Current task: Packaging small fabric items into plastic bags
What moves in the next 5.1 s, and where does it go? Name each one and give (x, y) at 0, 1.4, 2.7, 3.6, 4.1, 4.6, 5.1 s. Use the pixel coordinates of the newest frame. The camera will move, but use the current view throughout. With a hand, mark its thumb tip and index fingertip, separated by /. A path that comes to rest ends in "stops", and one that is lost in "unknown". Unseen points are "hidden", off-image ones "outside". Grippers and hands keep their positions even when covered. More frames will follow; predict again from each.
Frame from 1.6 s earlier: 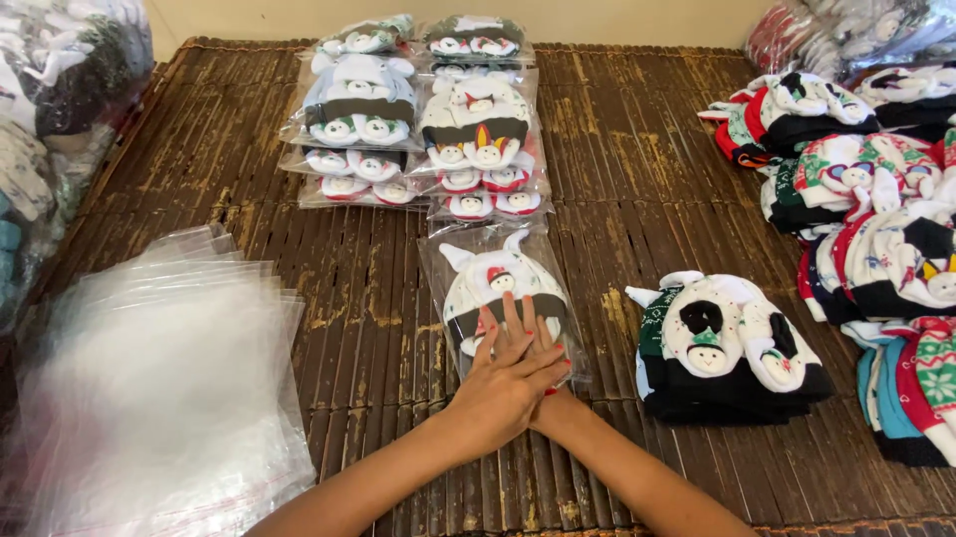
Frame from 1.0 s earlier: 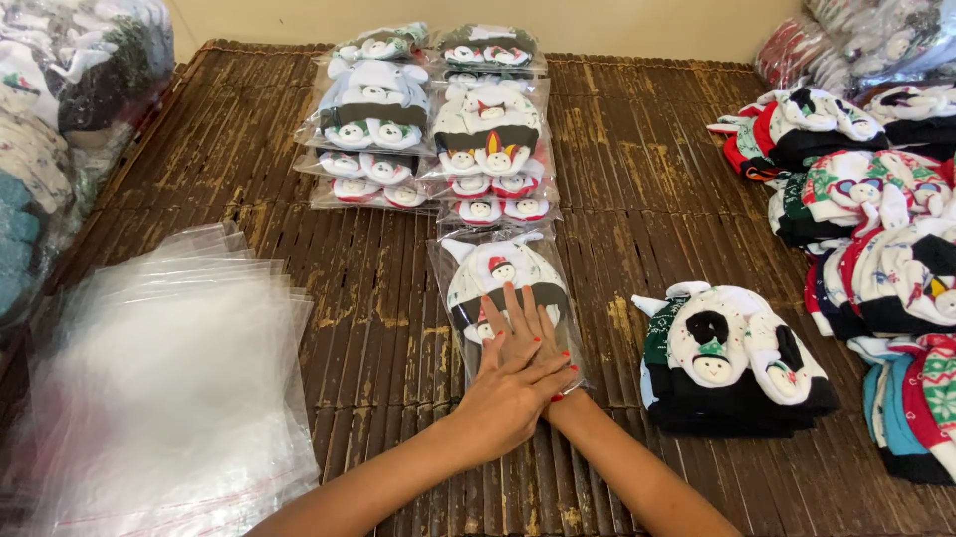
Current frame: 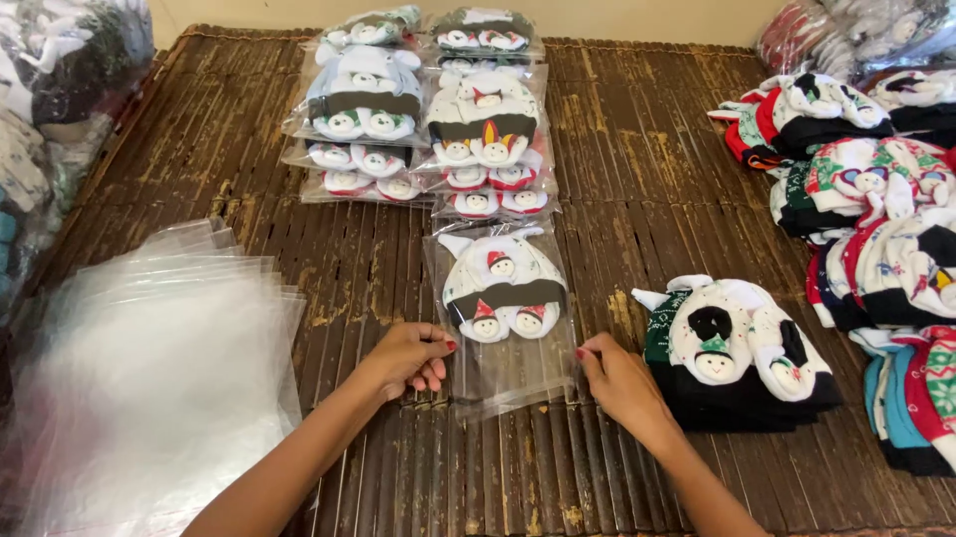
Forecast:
bagged white hat set with red snowmen: (502, 295) (494, 303) (487, 311) (633, 236) (649, 173) (634, 176) (619, 185)
left hand: (450, 346)/(453, 348) (424, 346)/(425, 346) (440, 329)/(431, 313) (564, 260)/(559, 229) (598, 195)/(595, 162) (598, 208)/(591, 195) (604, 271)/(644, 239)
right hand: (586, 358)/(587, 356) (580, 338)/(573, 346) (547, 351)/(555, 322) (600, 391)/(631, 328) (584, 406)/(582, 370) (583, 403)/(580, 368) (752, 395)/(762, 331)

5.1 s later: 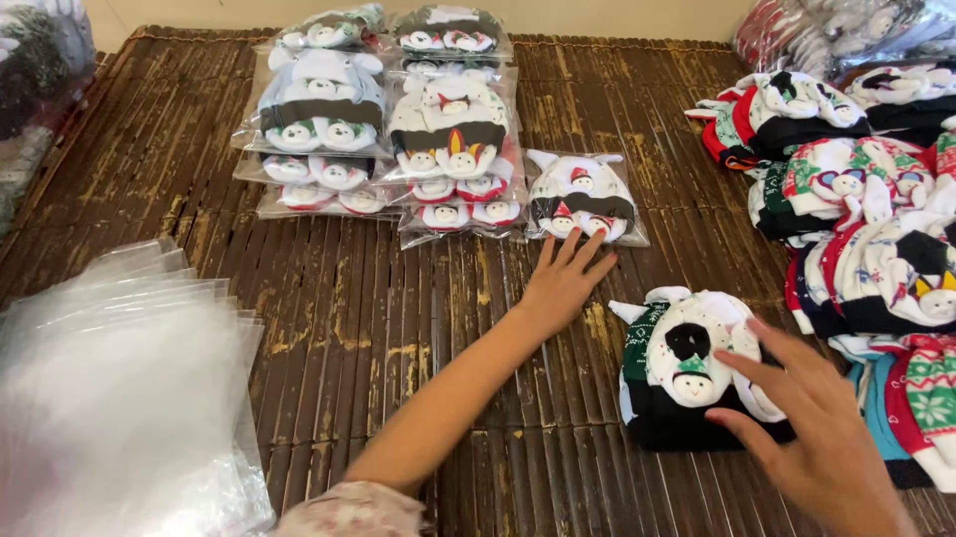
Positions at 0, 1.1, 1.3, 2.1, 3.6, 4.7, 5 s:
white eared hat with black brim: (724, 367) (767, 317) (532, 349) (493, 388) stops
white snowman bootie: (690, 358) (756, 272) (515, 351) (452, 423) (457, 386) (527, 363) (530, 366)
white snowman bootie: (759, 380) (810, 286) (557, 365) (510, 430) (556, 346) (571, 360) (571, 360)
left hand: (572, 287)/(610, 254) (468, 401)/(491, 385) (435, 346)/(473, 353) (467, 364)/(463, 340) (450, 374)/(450, 333) (467, 441)/(467, 413) (457, 433)/(470, 413)
right hand: (715, 424)/(722, 359) (814, 346)/(787, 272) (565, 396)/(554, 346) (507, 362)/(514, 342) (558, 349)/(541, 328) (535, 367)/(527, 353) (550, 365)/(542, 364)

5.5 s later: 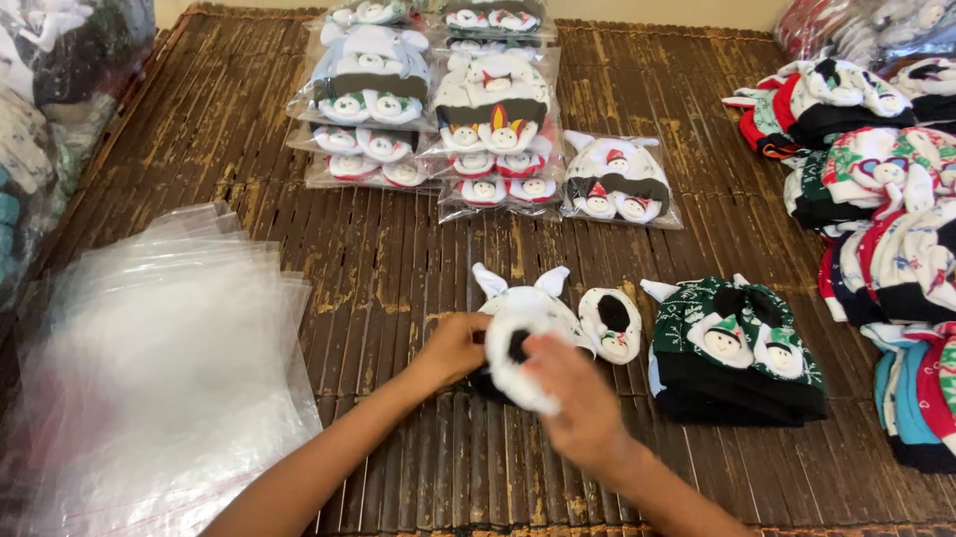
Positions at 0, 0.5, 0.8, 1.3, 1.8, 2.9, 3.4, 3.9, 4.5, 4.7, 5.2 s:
white snowman bootie: (521, 355) (509, 377) (502, 390) (505, 391) (499, 395) (494, 405) (504, 401) stops
white snowman bootie: (611, 324) (611, 324) (611, 324) (611, 324) (611, 324) (611, 324) (610, 316) (601, 310) (544, 386) (558, 370) (558, 386)
left hand: (492, 355)/(508, 331) (521, 362)/(528, 352) (489, 354)/(501, 344) (484, 355)/(496, 341) (483, 357)/(500, 342) (474, 384)/(486, 380) (466, 399)/(481, 383) (536, 389)/(547, 359) (546, 344)/(549, 340) (550, 344)/(559, 338) (538, 370)/(552, 353)
right hand: (534, 386)/(531, 368) (504, 404)/(505, 383) (519, 416)/(513, 374) (523, 407)/(521, 388) (506, 419)/(508, 401) (502, 423)/(498, 385) (599, 375)/(594, 319) (601, 350)/(592, 318) (548, 426)/(539, 404) (544, 403)/(529, 381) (593, 403)/(569, 378)

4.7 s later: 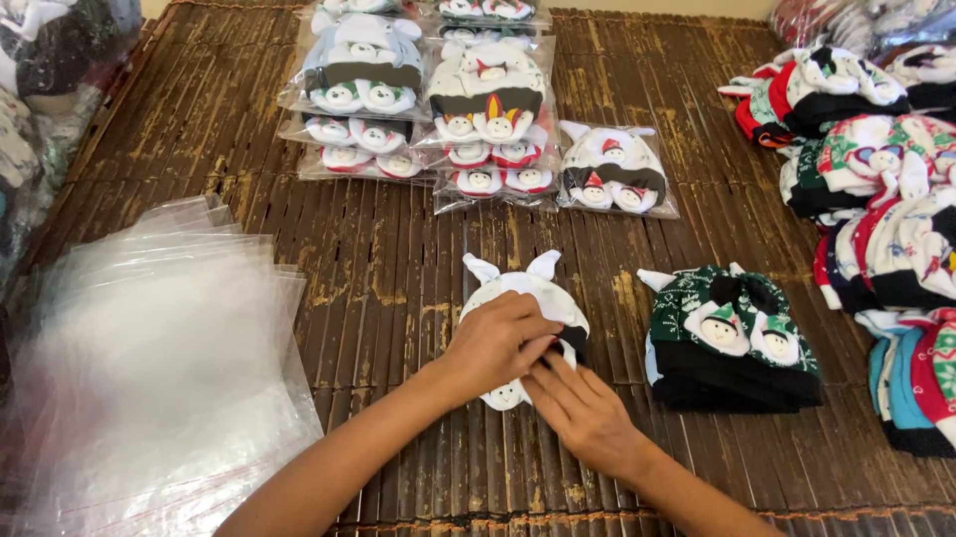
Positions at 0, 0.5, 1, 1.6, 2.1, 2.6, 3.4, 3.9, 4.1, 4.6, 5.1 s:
white snowman bootie: (554, 362) (554, 378) (550, 380) (558, 381) hidden hidden (552, 385) (547, 384) (550, 383) stops
left hand: (546, 337)/(555, 331) (534, 362)/(548, 346) (528, 373)/(550, 348) (506, 366)/(530, 360) (472, 371)/(489, 353) (468, 384)/(486, 361) (484, 373)/(485, 366) (482, 370)/(477, 368) (482, 373)/(487, 364) (492, 367)/(499, 356) (496, 359)/(499, 352)
right hand: (540, 396)/(525, 374) (589, 396)/(565, 371) (574, 376)/(559, 363) (579, 356)/(579, 347) (517, 387)/(518, 380) (512, 396)/(519, 391) (586, 340)/(572, 337) (553, 375)/(559, 375) (560, 370)/(560, 365) (574, 349)/(566, 335) (557, 343)/(543, 337)

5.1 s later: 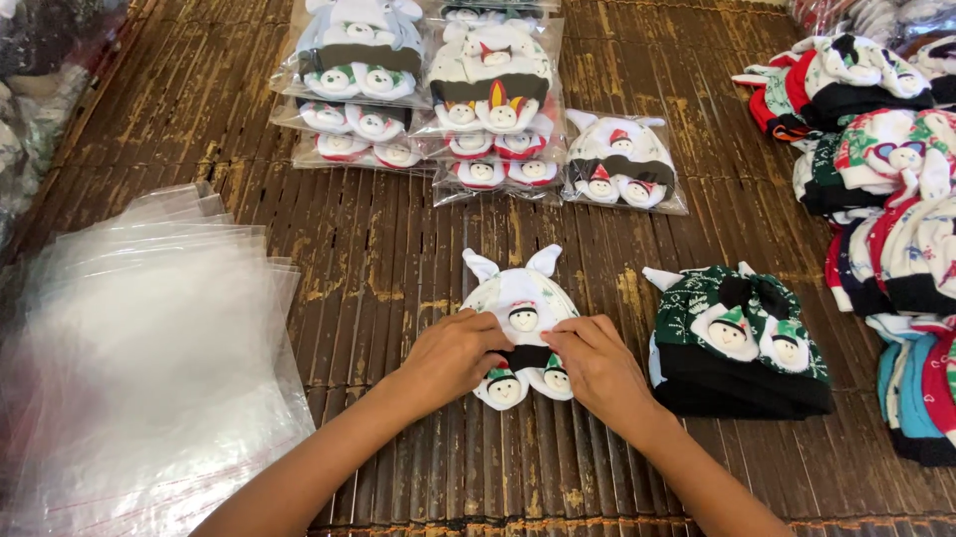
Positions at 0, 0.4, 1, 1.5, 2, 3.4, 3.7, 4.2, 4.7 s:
white eared hat with black brim: (521, 321) (521, 324) (520, 325) (520, 325) (520, 325) (518, 325) (520, 326) (546, 395) (526, 377)
white snowman bootie: (502, 388) (502, 388) (502, 388) (502, 388) (502, 388) (497, 392) (496, 395) (528, 469) (524, 447)
white snowman bootie: (554, 379) (554, 379) (554, 379) (554, 379) (554, 379) (554, 385) (555, 390) (599, 473) (579, 440)
clear plastic bag: hidden (158, 384) (158, 384) (184, 384) (359, 314) (500, 270) (500, 270) (492, 278) (495, 282)
left hand: (498, 360)/(501, 354) (478, 339)/(481, 310) (431, 346)/(446, 311) (205, 384)/(202, 383) (385, 305)/(389, 308) (495, 328)/(497, 321) (491, 308)/(495, 303) (486, 338)/(494, 337) (513, 341)/(526, 325)
right hand: (560, 345)/(546, 339) (579, 332)/(563, 309) (568, 355)/(549, 332) (519, 384)/(501, 342) (514, 374)/(508, 312) (533, 330)/(559, 315) (521, 332)/(540, 307) (578, 418)/(565, 359) (532, 381)/(536, 328)

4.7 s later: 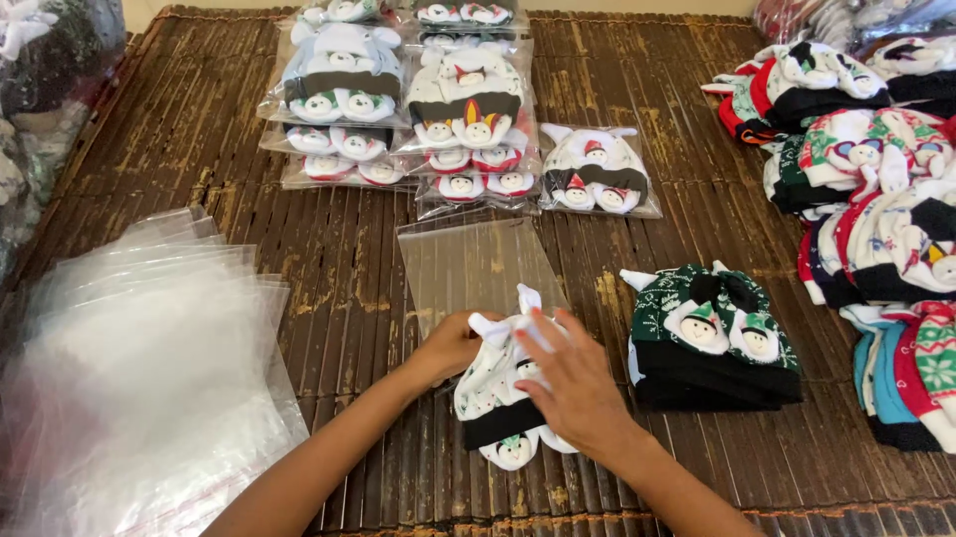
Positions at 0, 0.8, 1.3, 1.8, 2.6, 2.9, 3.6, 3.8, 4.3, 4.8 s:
white eared hat with black brim: (511, 380) (521, 384) (524, 384) (519, 377) (520, 388) (547, 371) (545, 335) (539, 334) (547, 344) (520, 346)
white snowman bootie: (511, 449) (509, 455) (503, 457) (488, 450) (502, 460) (516, 436) (536, 408) (532, 407) (562, 425) (542, 424)
white snowman bootie: (562, 439) (562, 445) (563, 448) (544, 439) (559, 437) (574, 422) (587, 374) (586, 364) (604, 378) (582, 378)
clear plastic bag: (481, 291) (484, 286) (497, 293) (492, 289) (502, 293) (507, 295) (511, 304) (511, 303) (513, 321) (499, 325)
left hand: (500, 347)/(513, 331) (536, 352)/(551, 335) (526, 362)/(536, 333) (517, 345)/(522, 329) (530, 346)/(547, 319) (525, 356)/(540, 329) (542, 371)/(554, 319) (529, 364)/(553, 321) (555, 417)/(571, 357) (537, 413)/(556, 357)
right hand: (517, 384)/(519, 333) (493, 398)/(497, 376) (584, 394)/(600, 388) (541, 397)/(551, 363) (552, 409)/(551, 366) (577, 391)/(584, 358) (557, 387)/(572, 342) (562, 368)/(557, 352) (582, 383)/(577, 365) (574, 393)/(558, 368)

